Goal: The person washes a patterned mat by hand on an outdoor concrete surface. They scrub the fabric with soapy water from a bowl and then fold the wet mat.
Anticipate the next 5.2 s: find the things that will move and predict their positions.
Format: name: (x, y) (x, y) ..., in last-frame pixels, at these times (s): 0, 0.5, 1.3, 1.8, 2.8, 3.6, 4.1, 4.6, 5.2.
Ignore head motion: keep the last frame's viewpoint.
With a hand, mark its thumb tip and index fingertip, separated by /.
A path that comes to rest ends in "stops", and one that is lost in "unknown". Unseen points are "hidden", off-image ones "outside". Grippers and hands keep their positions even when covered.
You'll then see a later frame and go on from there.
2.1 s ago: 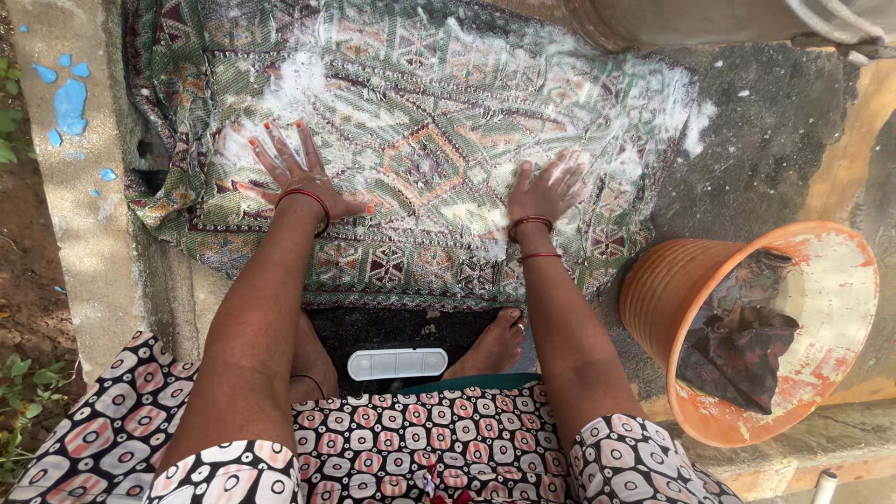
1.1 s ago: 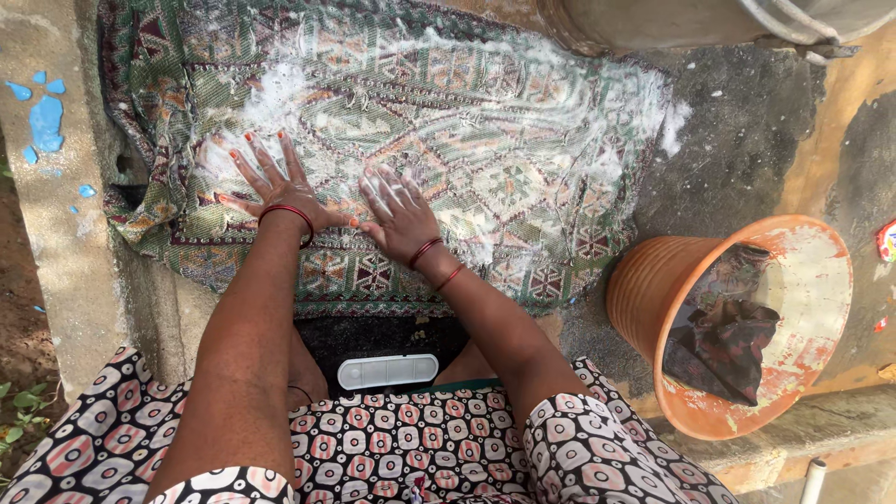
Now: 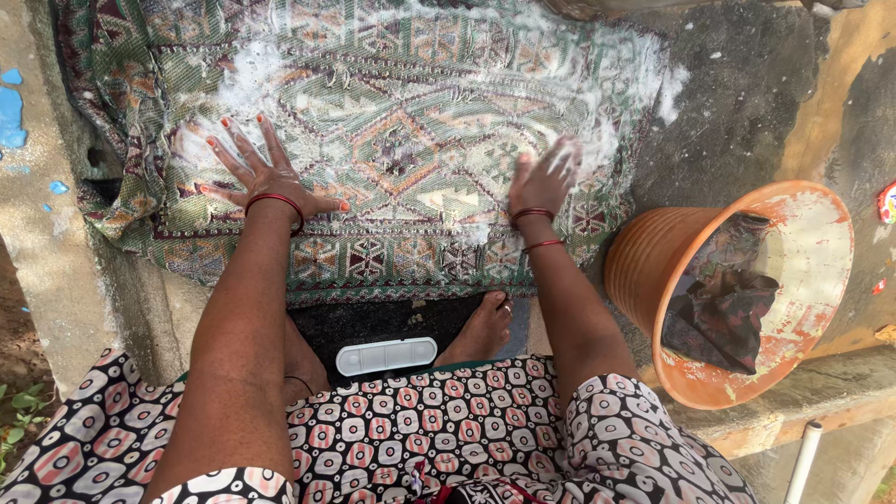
right hand: (518, 157)/(556, 137) (480, 169)/(508, 136) (526, 103)/(552, 78) (401, 212)/(402, 173) (379, 233)/(382, 180) (354, 164)/(358, 118) (462, 191)/(496, 160) (504, 139)/(535, 109) (448, 121)/(461, 83)

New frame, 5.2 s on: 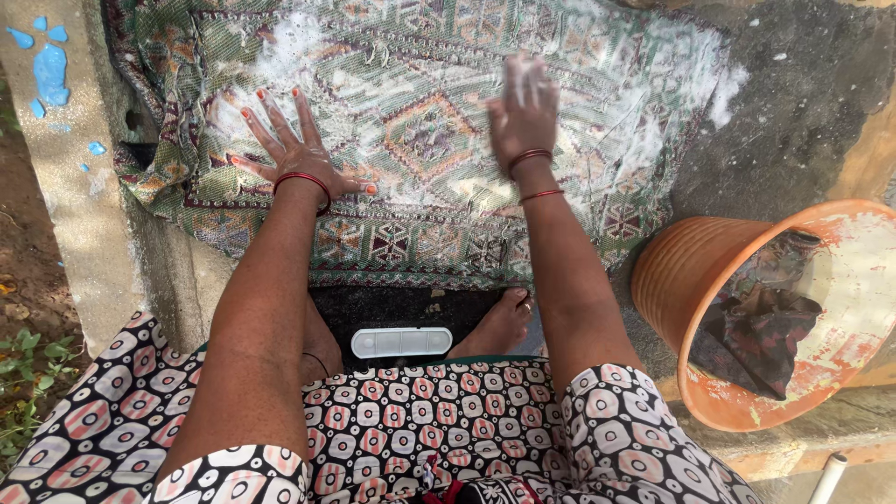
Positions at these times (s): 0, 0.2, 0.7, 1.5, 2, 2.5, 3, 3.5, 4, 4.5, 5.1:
left hand: (370, 191)/(296, 93) (372, 189)/(296, 89) (408, 183)/(371, 128) (414, 183)/(385, 137) (330, 111)/(289, 65) (452, 239)/(446, 193) (352, 135)/(302, 102) (416, 169)/(413, 121) (445, 230)/(428, 181) (344, 151)/(331, 104) (437, 229)/(434, 184)
right hand: (490, 103)/(509, 64) (583, 125)/(623, 108) (449, 156)/(480, 120) (464, 160)/(479, 124) stops

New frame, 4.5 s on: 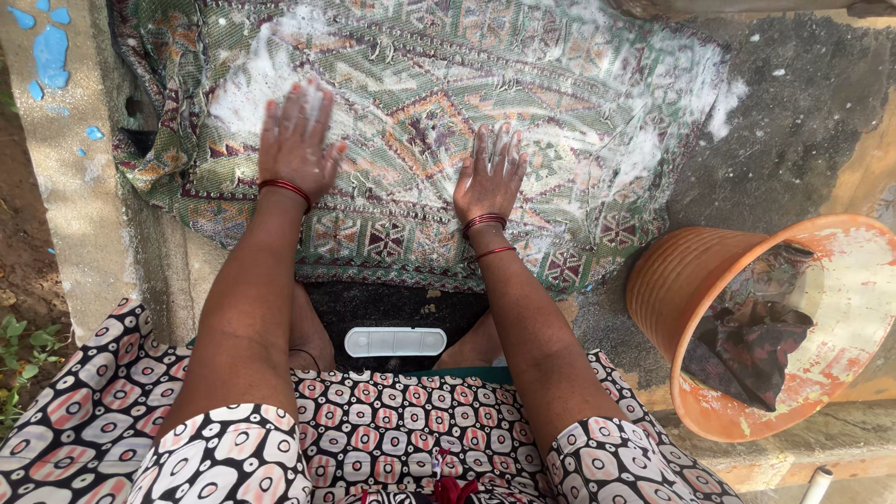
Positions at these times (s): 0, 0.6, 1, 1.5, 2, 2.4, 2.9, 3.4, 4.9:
left hand: (344, 146)/(333, 98) (435, 228)/(434, 183) (301, 129)/(254, 89) (351, 101)/(316, 57) (454, 219)/(448, 169) (340, 67)/(301, 14) (442, 237)/(436, 181) (439, 238)/(425, 177) (454, 263)/(464, 256)
right hand: (468, 160)/(484, 125) (464, 159)/(480, 124) (462, 162)/(478, 127) (463, 160)/(479, 124) (462, 161)/(478, 125) (467, 162)/(482, 126) (464, 164)/(480, 128) (419, 118)/(431, 73) (589, 138)/(620, 111)

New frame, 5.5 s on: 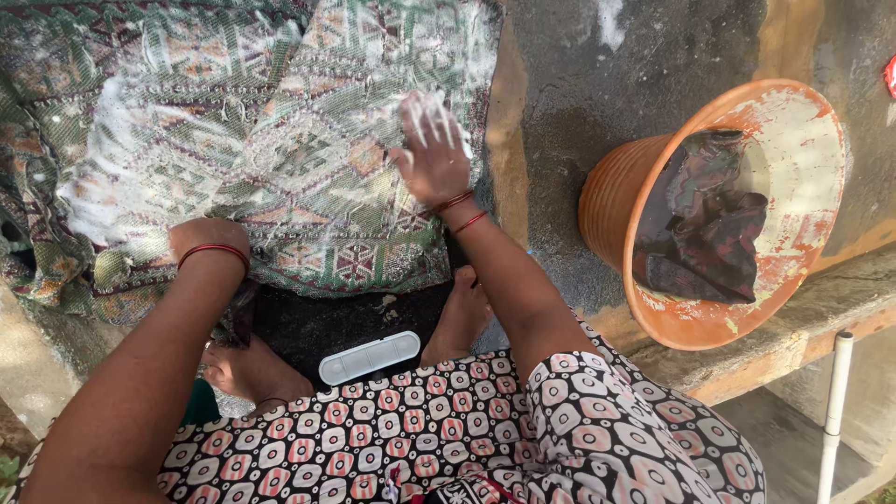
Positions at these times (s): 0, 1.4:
green patterned woven mat: (273, 151) (260, 177)
left hand: (231, 255)/(226, 254) (344, 306)/(334, 205)
right hand: (391, 162)/(404, 119) (417, 109)/(429, 74)

